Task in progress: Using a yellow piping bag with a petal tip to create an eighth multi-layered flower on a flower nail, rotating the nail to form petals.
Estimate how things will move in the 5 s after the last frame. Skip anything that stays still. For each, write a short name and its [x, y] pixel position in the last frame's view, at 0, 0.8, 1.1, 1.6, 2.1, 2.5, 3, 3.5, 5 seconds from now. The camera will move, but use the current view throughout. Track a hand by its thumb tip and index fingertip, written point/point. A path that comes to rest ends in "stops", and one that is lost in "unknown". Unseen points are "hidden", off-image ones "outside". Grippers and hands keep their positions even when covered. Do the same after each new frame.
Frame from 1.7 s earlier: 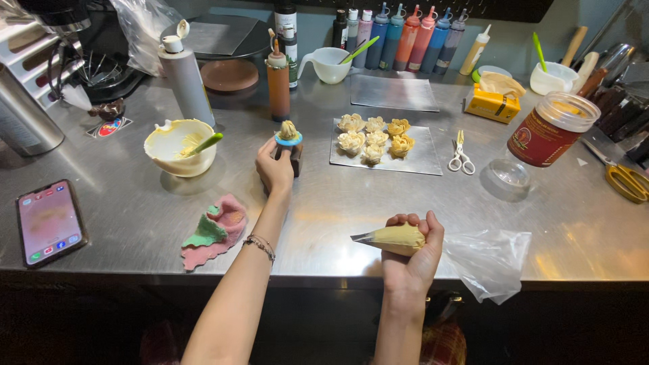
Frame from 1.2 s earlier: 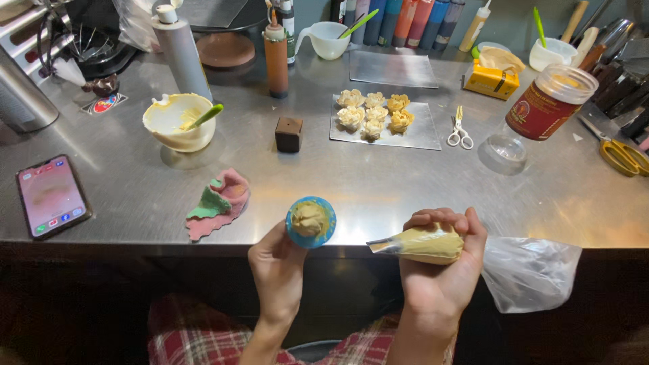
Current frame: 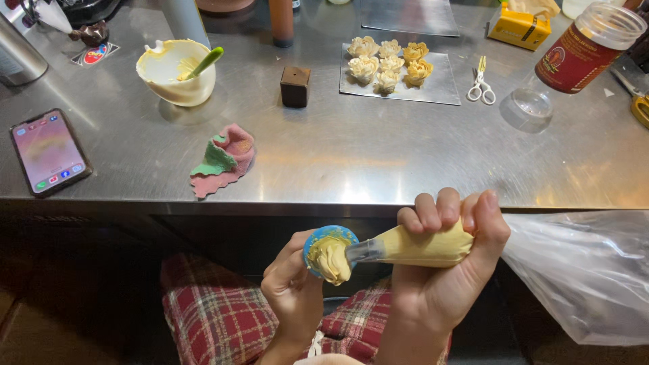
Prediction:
piping bag of yellow frosting: [431, 246] [426, 253] [431, 262] [431, 264] [430, 260] [433, 248] [420, 252] [423, 269] [419, 257]
left hand: [334, 256]/[335, 250] [334, 257]/[335, 259] [337, 260]/[336, 257] [335, 259]/[334, 260] [336, 262]/[333, 261] [309, 264]/[321, 264] [319, 266]/[323, 271] [332, 267]/[325, 275] [316, 270]/[317, 272]
right hand: [495, 204]/[469, 236] [493, 207]/[466, 244] [499, 213]/[474, 254] [502, 216]/[476, 258] [495, 211]/[473, 250] [502, 211]/[473, 243] [484, 203]/[458, 242] [491, 214]/[464, 256] [485, 208]/[459, 248]

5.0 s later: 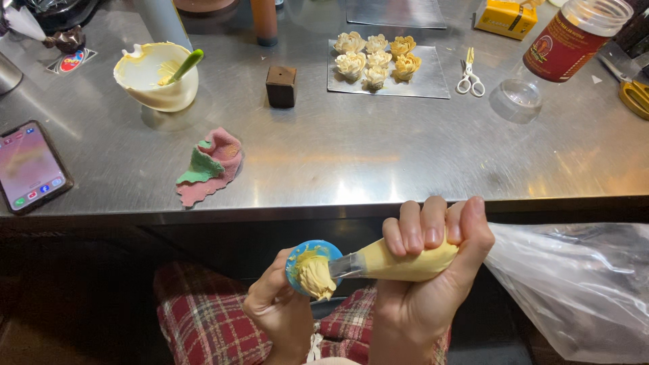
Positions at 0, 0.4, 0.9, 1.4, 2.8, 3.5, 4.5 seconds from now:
piping bag of yellow frosting: [413, 262] [416, 276] [416, 272] [415, 256] [414, 285] [419, 244] [404, 255]
left hand: [309, 276]/[310, 278] [322, 278]/[312, 280] [324, 277]/[315, 279] [309, 287]/[311, 288] [326, 281]/[316, 284] [313, 271]/[298, 251] [327, 267]/[324, 268]
right hand: [478, 209]/[453, 252] [484, 217]/[457, 262] [482, 215]/[455, 259] [484, 211]/[455, 247] [478, 222]/[454, 269] [486, 207]/[457, 235] [469, 201]/[438, 244]

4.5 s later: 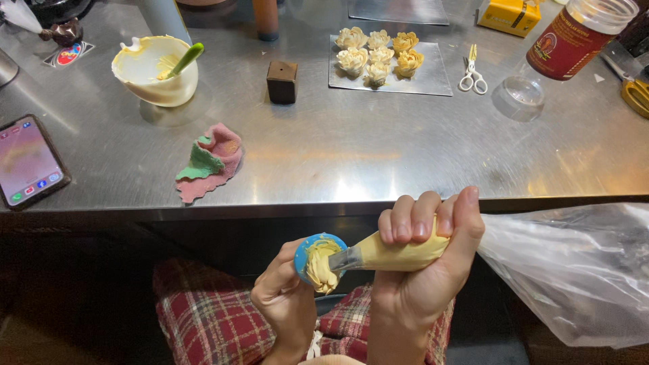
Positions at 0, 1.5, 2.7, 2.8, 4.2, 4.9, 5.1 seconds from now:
piping bag of yellow frosting: [408, 252] [417, 264] [422, 276] [422, 276] [419, 265] [424, 281] [424, 282]
left hand: [328, 264]/[326, 265] [328, 268]/[324, 278] [322, 270]/[317, 276] [328, 271]/[319, 278] [319, 275]/[314, 278] [322, 273]/[316, 277] [326, 272]/[316, 276]
right hand: [475, 199]/[443, 242] [485, 206]/[457, 252] [500, 216]/[464, 264] [499, 217]/[463, 264] [500, 213]/[460, 254] [503, 221]/[467, 269] [504, 220]/[468, 268]

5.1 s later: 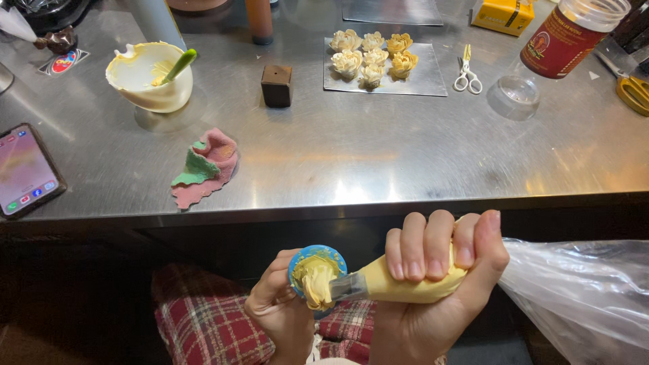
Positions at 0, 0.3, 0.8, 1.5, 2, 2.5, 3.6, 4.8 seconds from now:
piping bag of yellow frosting: [417, 286] [415, 278] [418, 250] [417, 252] [413, 261] [415, 269] [418, 257] [421, 274]
blue flower nail with frosting flower: [317, 274] [317, 275] [310, 254] [318, 261] [321, 263] [321, 263] [319, 271] [323, 269]
left hand: [321, 276]/[312, 281] [317, 280]/[310, 282] [317, 265]/[314, 255] [320, 269]/[315, 265] [325, 273]/[318, 272] [327, 272]/[320, 268] [319, 279]/[316, 285] [330, 277]/[323, 283]
right hand: [495, 222]/[460, 271] [488, 217]/[457, 263] [490, 208]/[457, 244] [497, 209]/[457, 245] [493, 211]/[454, 251] [497, 216]/[460, 258] [492, 209]/[460, 248] [506, 218]/[465, 261]

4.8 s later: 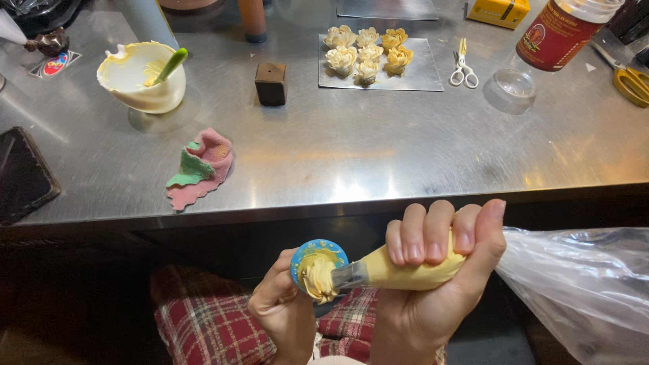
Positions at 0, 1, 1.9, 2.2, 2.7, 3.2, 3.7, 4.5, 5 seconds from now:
piping bag of yellow frosting: [416, 271] [416, 267] [413, 266] [412, 272] [415, 277] [416, 273] [416, 260] [415, 286] [415, 288]
blue flower nail with frosting flower: [319, 268] [318, 272] [314, 276] [315, 275] [317, 275] [317, 276] stops
left hand: [327, 275]/[319, 282] [318, 279]/[314, 285] [324, 281]/[316, 285] [321, 277]/[315, 285] [322, 279]/[315, 283] [324, 277]/[316, 286] [320, 290]/[310, 298] [323, 279]/[315, 288] [322, 278]/[313, 291]
right hand: [501, 213]/[460, 257] [495, 211]/[460, 252] [498, 212]/[454, 254] [495, 214]/[455, 258] [495, 215]/[458, 261] [492, 212]/[460, 258] [496, 210]/[459, 249] [502, 220]/[462, 272] [501, 222]/[462, 272]

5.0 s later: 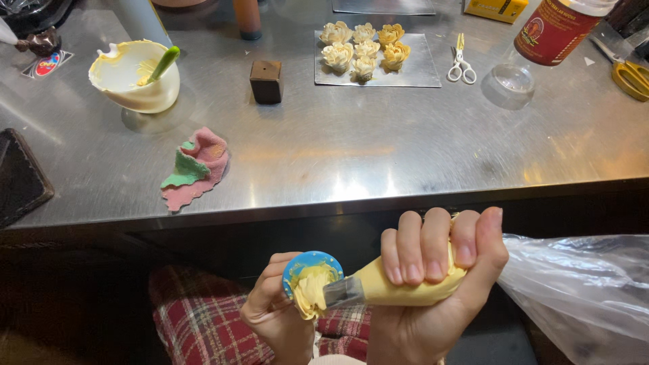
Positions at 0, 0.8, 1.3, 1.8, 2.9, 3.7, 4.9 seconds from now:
piping bag of yellow frosting: [412, 288] [413, 257] [403, 247] [405, 262] [406, 257] [396, 224] [391, 259]
blue flower nail with frosting flower: [312, 281] [310, 281] [314, 266] [315, 268] [313, 275] [305, 251] [309, 261]
left hand: [319, 278]/[310, 291] [306, 283]/[309, 287] [316, 269]/[313, 275] [317, 272]/[312, 278] [319, 278]/[309, 277] [309, 264]/[297, 252] [312, 267]/[310, 267]
right hand: [498, 220]/[459, 272] [489, 204]/[457, 245] [476, 194]/[439, 233] [483, 200]/[447, 245] [473, 196]/[446, 238] [456, 180]/[430, 209] [466, 200]/[428, 244]

